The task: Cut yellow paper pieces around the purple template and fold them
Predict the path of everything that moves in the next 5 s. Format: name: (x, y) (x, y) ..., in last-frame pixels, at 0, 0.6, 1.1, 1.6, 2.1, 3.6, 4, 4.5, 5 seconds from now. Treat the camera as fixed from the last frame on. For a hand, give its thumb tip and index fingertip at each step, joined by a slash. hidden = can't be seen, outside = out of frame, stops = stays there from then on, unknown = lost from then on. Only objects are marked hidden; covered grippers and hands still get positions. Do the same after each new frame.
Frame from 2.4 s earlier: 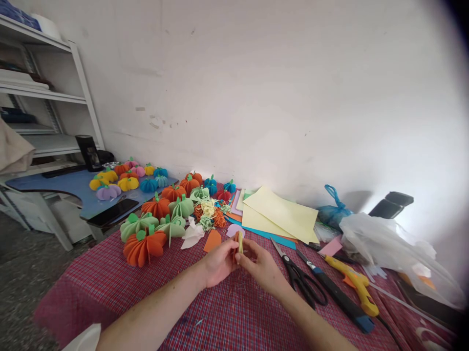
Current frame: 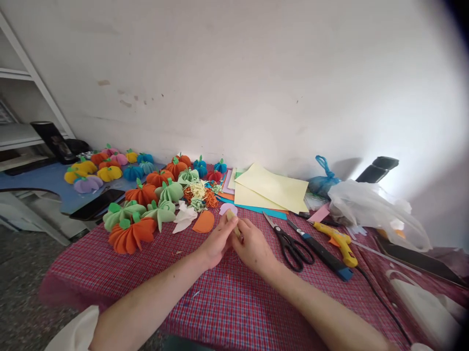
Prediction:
stack of yellow paper pieces: (234, 221) (225, 230) (226, 232) (225, 233) (226, 233) (226, 227) stops
left hand: (235, 218)/(240, 215) (222, 210)/(234, 218) (229, 222)/(239, 220) (229, 222)/(241, 219) (230, 222)/(240, 217) (229, 224)/(235, 215) (236, 226)/(238, 220) (229, 223)/(238, 215) (229, 222)/(237, 214)
right hand: (234, 234)/(230, 230) (233, 233)/(230, 220) (230, 237)/(229, 222) (230, 234)/(230, 221) (233, 227)/(229, 220) (255, 212)/(251, 205) (241, 224)/(238, 233) (246, 222)/(243, 227) (248, 222)/(242, 221)

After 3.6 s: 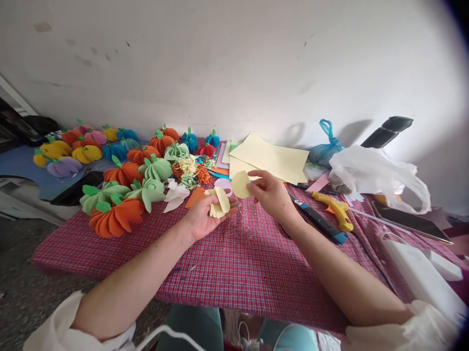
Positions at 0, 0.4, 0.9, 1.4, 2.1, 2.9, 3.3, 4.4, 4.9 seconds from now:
right hand: (251, 185)/(246, 178) (236, 199)/(233, 208) (241, 196)/(238, 201) (243, 197)/(237, 195) (229, 207)/(229, 199) (237, 196)/(235, 200) (236, 198)/(231, 196) (238, 197)/(233, 198) (224, 214)/(226, 207)

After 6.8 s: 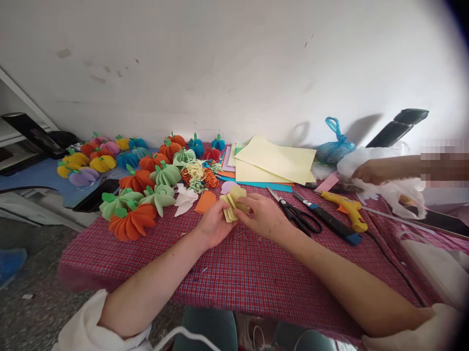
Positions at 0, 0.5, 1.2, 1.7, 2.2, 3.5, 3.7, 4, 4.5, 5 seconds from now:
left hand: (233, 204)/(240, 195) (231, 202)/(237, 189) (234, 199)/(238, 191) (232, 199)/(241, 192) (227, 208)/(235, 191) (229, 202)/(234, 193) (230, 203)/(235, 193) (229, 201)/(233, 190) (227, 199)/(231, 191) (231, 200)/(234, 196)
right hand: (238, 210)/(236, 205) (248, 198)/(245, 202) (238, 209)/(240, 204) (247, 198)/(247, 206) (250, 193)/(247, 198) (229, 219)/(236, 214) (231, 218)/(234, 213) (244, 206)/(242, 214) (247, 200)/(241, 194) (238, 210)/(236, 208)

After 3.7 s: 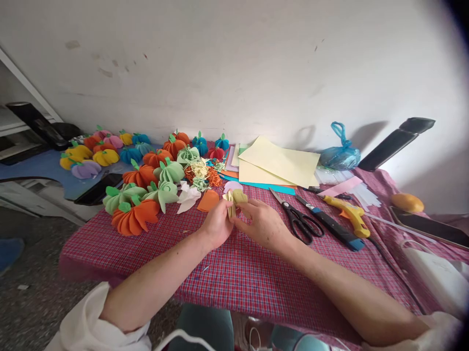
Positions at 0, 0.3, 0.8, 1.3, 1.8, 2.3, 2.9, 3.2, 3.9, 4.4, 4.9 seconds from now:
right hand: (235, 218)/(238, 213) (248, 206)/(246, 214) (252, 201)/(245, 194) (242, 210)/(240, 208) (243, 208)/(244, 214) (251, 200)/(245, 193) (238, 215)/(240, 210) (249, 207)/(247, 212) (251, 200)/(249, 206) (246, 204)/(243, 204) (239, 212)/(244, 200)

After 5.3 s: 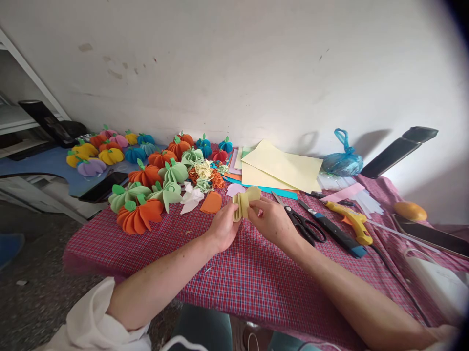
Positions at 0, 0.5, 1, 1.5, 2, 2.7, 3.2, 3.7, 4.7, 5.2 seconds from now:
stack of yellow paper pieces: (245, 203) (245, 203) (245, 205) (244, 209) (240, 212) (246, 202) (245, 199) (243, 202) (253, 216) (254, 216)
left hand: (241, 204)/(246, 199) (239, 202)/(242, 196) (235, 198)/(237, 193) (242, 204)/(244, 203) (238, 205)/(238, 203) (238, 205)/(237, 196) (239, 202)/(236, 190) (242, 205)/(235, 190) (251, 211)/(254, 211) (254, 214)/(255, 213)
right hand: (251, 209)/(249, 212) (254, 202)/(253, 207) (257, 202)/(253, 196) (253, 205)/(247, 204) (250, 218)/(250, 222) (257, 198)/(252, 202) (257, 197)/(250, 197) (251, 206)/(247, 197) (268, 220)/(263, 211) (264, 223)/(264, 209)

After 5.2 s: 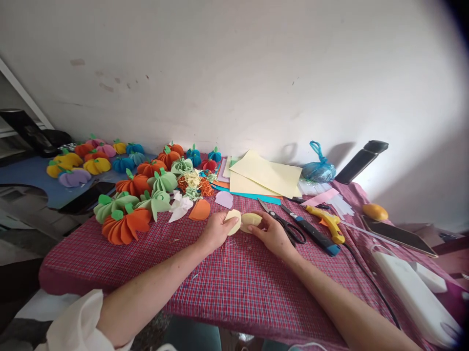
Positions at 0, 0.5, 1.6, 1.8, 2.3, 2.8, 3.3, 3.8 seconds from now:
stack of yellow paper pieces: (240, 221) (226, 213) (221, 215) (222, 215) (227, 220) (246, 227) (245, 230) (246, 234)
left hand: (239, 219)/(241, 218) (232, 209)/(234, 207) (225, 210)/(226, 202) (223, 207)/(225, 200) (228, 212)/(234, 202) (246, 230)/(248, 210) (248, 233)/(257, 219) (244, 225)/(257, 223)
right hand: (249, 227)/(249, 215) (262, 217)/(259, 212) (260, 228)/(259, 232) (263, 226)/(258, 224) (256, 230)/(251, 223) (252, 227)/(246, 237) (254, 226)/(250, 239) (254, 226)/(256, 231)

